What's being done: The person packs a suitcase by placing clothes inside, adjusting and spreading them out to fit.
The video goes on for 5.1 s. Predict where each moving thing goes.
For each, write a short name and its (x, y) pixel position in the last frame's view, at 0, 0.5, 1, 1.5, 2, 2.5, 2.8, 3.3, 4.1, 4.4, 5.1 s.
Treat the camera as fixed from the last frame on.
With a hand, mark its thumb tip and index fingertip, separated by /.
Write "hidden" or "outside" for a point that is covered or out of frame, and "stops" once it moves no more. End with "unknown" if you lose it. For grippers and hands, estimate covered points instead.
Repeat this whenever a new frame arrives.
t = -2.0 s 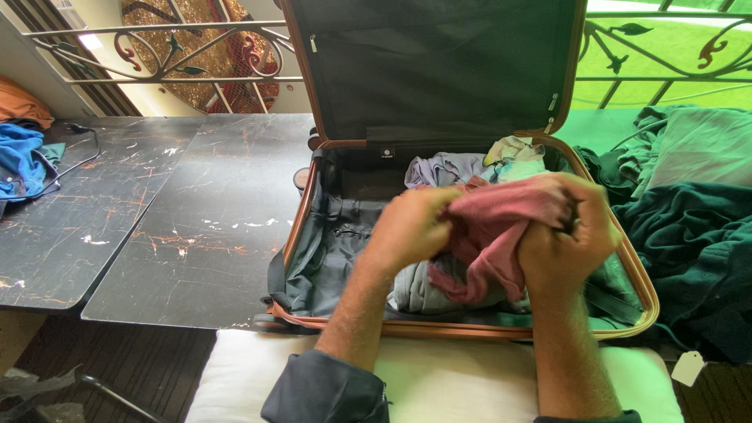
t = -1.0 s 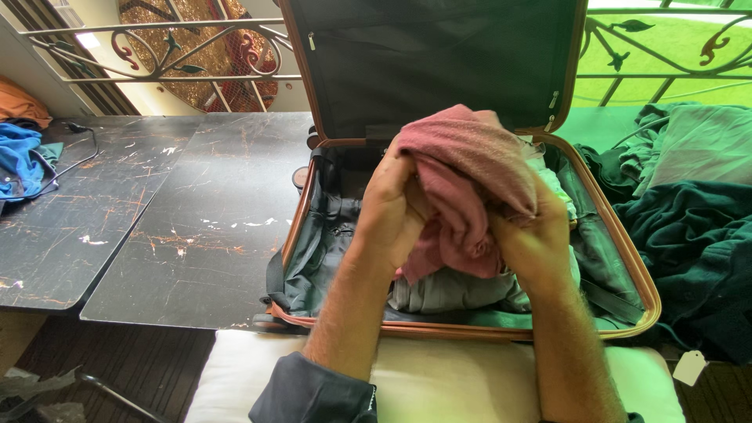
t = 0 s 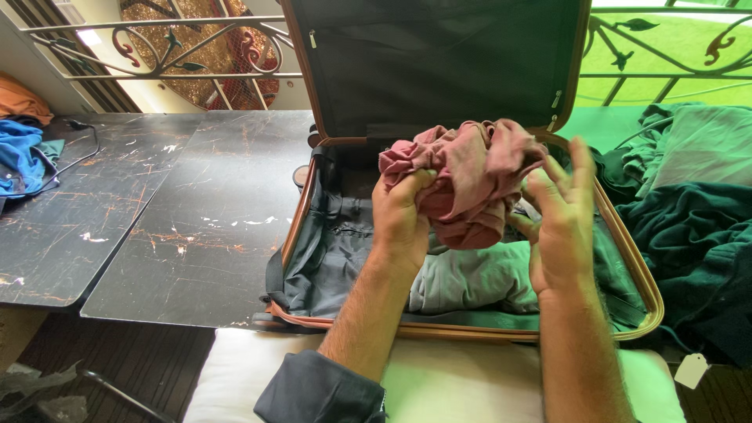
pink garment: (466, 179) (496, 195) (514, 187) (724, 160) (666, 171) (656, 155) (647, 162) (660, 200) stops
lavender garment: (439, 169) (439, 169) (439, 169) (439, 169) (439, 169) (439, 169) (439, 169) (461, 179) (444, 158) (425, 171) (449, 190)
left hand: (427, 173)/(423, 157) (474, 180)/(417, 135) (498, 174)/(486, 158) (737, 181)/(742, 101) (641, 213)/(651, 163) (632, 188)/(627, 153) (621, 211)/(612, 161) (459, 209)/(456, 163) (423, 141)/(409, 144) (404, 120)/(417, 125) (413, 125)/(424, 128)
right hand: (538, 176)/(572, 141) (504, 199)/(516, 157) (541, 165)/(567, 139) outside (658, 212)/(664, 166) (638, 200)/(652, 162) (644, 201)/(644, 161) (483, 192)/(476, 167) (459, 138)/(470, 137) (429, 157)/(436, 158) (466, 133)/(460, 141)

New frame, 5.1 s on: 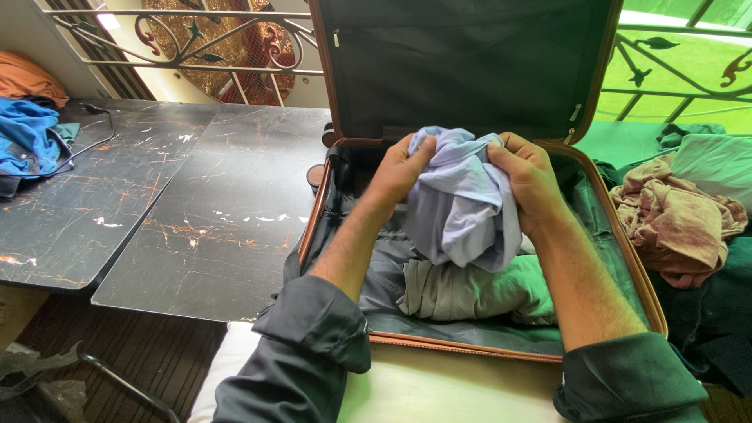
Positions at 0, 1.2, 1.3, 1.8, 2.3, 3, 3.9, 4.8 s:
lavender garment: (461, 197) (442, 182) (438, 179) (437, 175) (463, 179) (451, 215) (465, 163) (454, 219)
left hand: (435, 134)/(445, 137) (395, 146)/(403, 109) (399, 145)/(408, 107) (409, 147)/(420, 130) (360, 147)/(349, 131) (380, 159)/(367, 136) (350, 130)/(358, 136) (420, 175)/(417, 171)
right hand: (488, 144)/(482, 152) (516, 166)/(511, 155) (496, 165)/(491, 148) (469, 160)/(471, 160) (559, 134)/(558, 148) (522, 157)/(538, 146) (595, 139)/(583, 138) (462, 214)/(466, 188)

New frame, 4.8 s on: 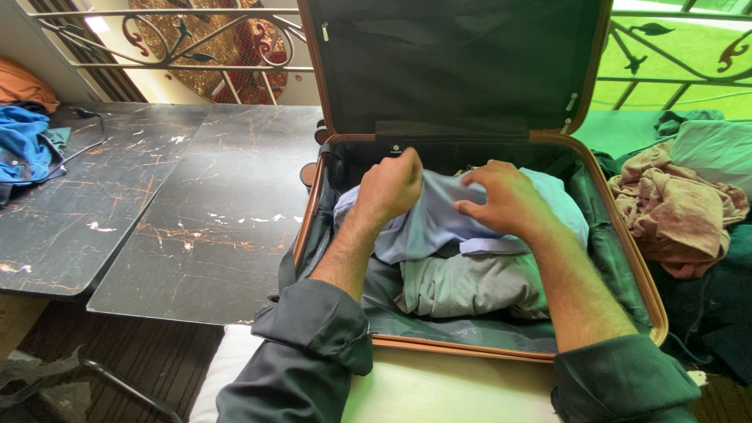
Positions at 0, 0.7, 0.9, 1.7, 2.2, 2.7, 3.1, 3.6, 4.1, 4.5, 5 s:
lavender garment: (452, 217) (482, 188) (469, 183) (449, 171) (441, 160) (491, 125) (457, 147) (433, 133) (476, 156) (477, 154) (530, 150)
left hand: (416, 173)/(413, 169) (476, 209)/(475, 141) (461, 177)/(462, 149) (409, 126)/(426, 122) (396, 123)/(426, 118) (416, 125)/(427, 144) (427, 135)/(438, 134) (411, 138)/(404, 102) (457, 158)/(433, 115) (438, 167)/(444, 115) (535, 166)/(533, 114)
right hand: (459, 213)/(464, 186) (535, 124)/(514, 129) (528, 124)/(511, 132) (500, 141)/(508, 121) (448, 193)/(444, 165) (500, 154)/(515, 112) (473, 165)/(459, 162) (488, 143)/(474, 140) (494, 157)/(503, 131) (494, 172)/(508, 115) (548, 171)/(545, 122)

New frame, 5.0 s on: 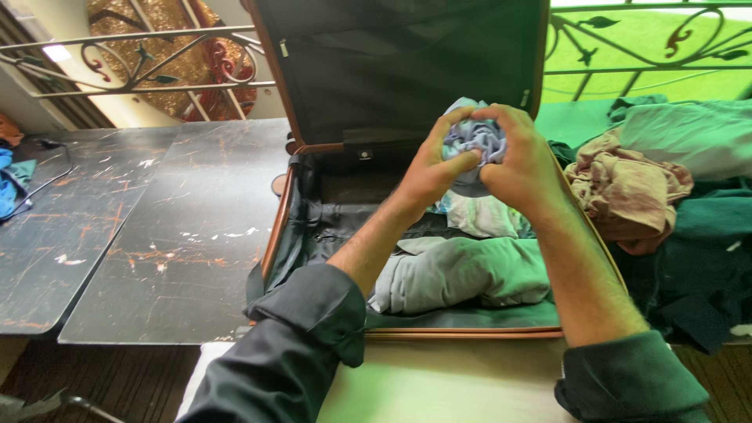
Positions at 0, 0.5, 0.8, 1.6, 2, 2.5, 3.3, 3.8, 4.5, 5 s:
lavender garment: (472, 143) (705, 134) (689, 138) (636, 154) stops
white multicolor printed garment: (484, 214) (484, 214) (484, 214) (484, 214) (449, 195) (419, 168) (416, 170) (425, 169) (421, 186) (414, 211)
left hand: (478, 158)/(473, 110) (646, 159)/(686, 104) (658, 176)/(668, 133) (501, 196)/(502, 148) (413, 231)/(403, 190) (414, 173)/(399, 160) (410, 164)/(398, 150) (389, 174)/(385, 148) (345, 177)/(356, 172) (366, 189)/(382, 184)
right hand: (490, 162)/(481, 117) (671, 180)/(699, 105) (652, 189)/(675, 138) (508, 196)/(511, 144) (461, 221)/(454, 184) (426, 166)/(438, 148) (442, 149)/(431, 160) (476, 135)/(459, 142) (483, 144)/(475, 156) (470, 180)/(465, 165)

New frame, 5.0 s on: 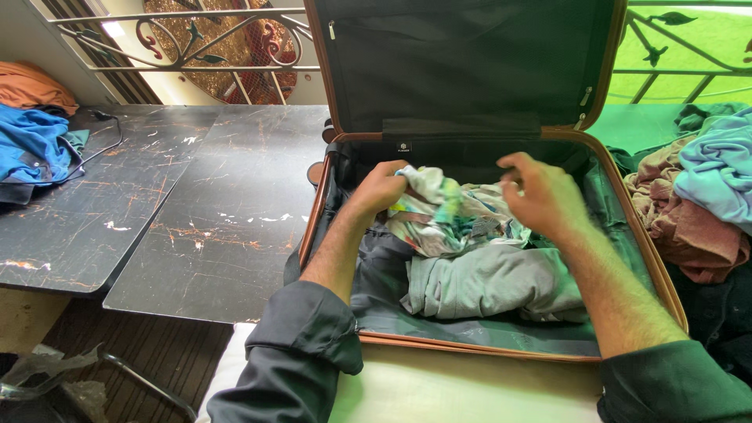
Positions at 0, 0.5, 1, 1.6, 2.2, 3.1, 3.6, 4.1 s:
white multicolor printed garment: (452, 211) (464, 179) (446, 201) (489, 192) (474, 202) (447, 210) (447, 179) (457, 203)
left hand: (402, 184)/(419, 180) (423, 156)/(423, 162) (411, 144)/(423, 155) (424, 229)/(429, 213) (421, 175)/(416, 170) (388, 190)/(365, 220) (384, 152)/(388, 163) (392, 166)/(394, 166)
right hand: (517, 182)/(511, 166) (510, 148)/(506, 149) (508, 168)/(522, 142) (560, 127)/(549, 137) (545, 132)/(544, 133) (506, 205)/(539, 215) (523, 156)/(515, 162) (555, 164)/(551, 156)

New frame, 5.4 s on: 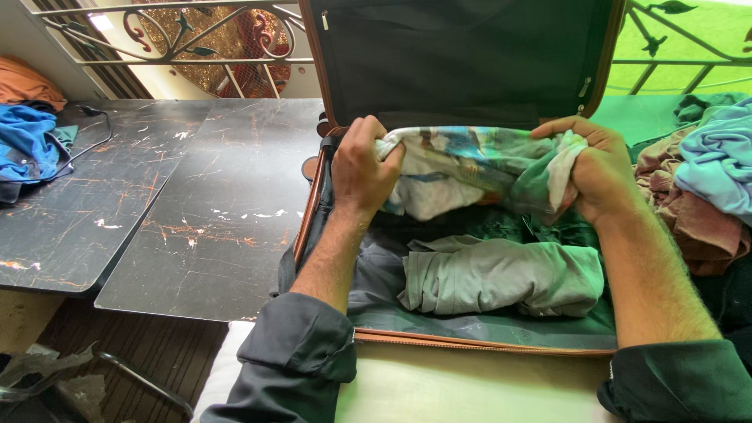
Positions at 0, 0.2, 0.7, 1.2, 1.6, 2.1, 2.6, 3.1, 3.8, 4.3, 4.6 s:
white multicolor printed garment: (476, 170) (492, 200) (472, 212) (462, 213) (490, 191) (475, 210) (474, 205) (459, 158) (485, 185) (458, 197) (474, 180)
left hand: (396, 146)/(383, 146) (439, 204)/(423, 221) (424, 203)/(397, 222) (397, 148)/(389, 145) (409, 186)/(403, 161) (394, 143)/(400, 150) (468, 179)/(464, 178) (434, 149)/(445, 120) (477, 221)/(475, 142) (458, 177)/(466, 170) (465, 173)/(437, 144)
right hand: (561, 154)/(536, 139) (575, 163)/(552, 143) (547, 169)/(545, 167) (540, 181)/(548, 173) (554, 131)/(568, 133) (563, 142)/(554, 131) (516, 143)/(494, 144) (505, 147)/(510, 115) (500, 158)/(505, 130) (470, 220)/(469, 130) (474, 187)/(494, 155)

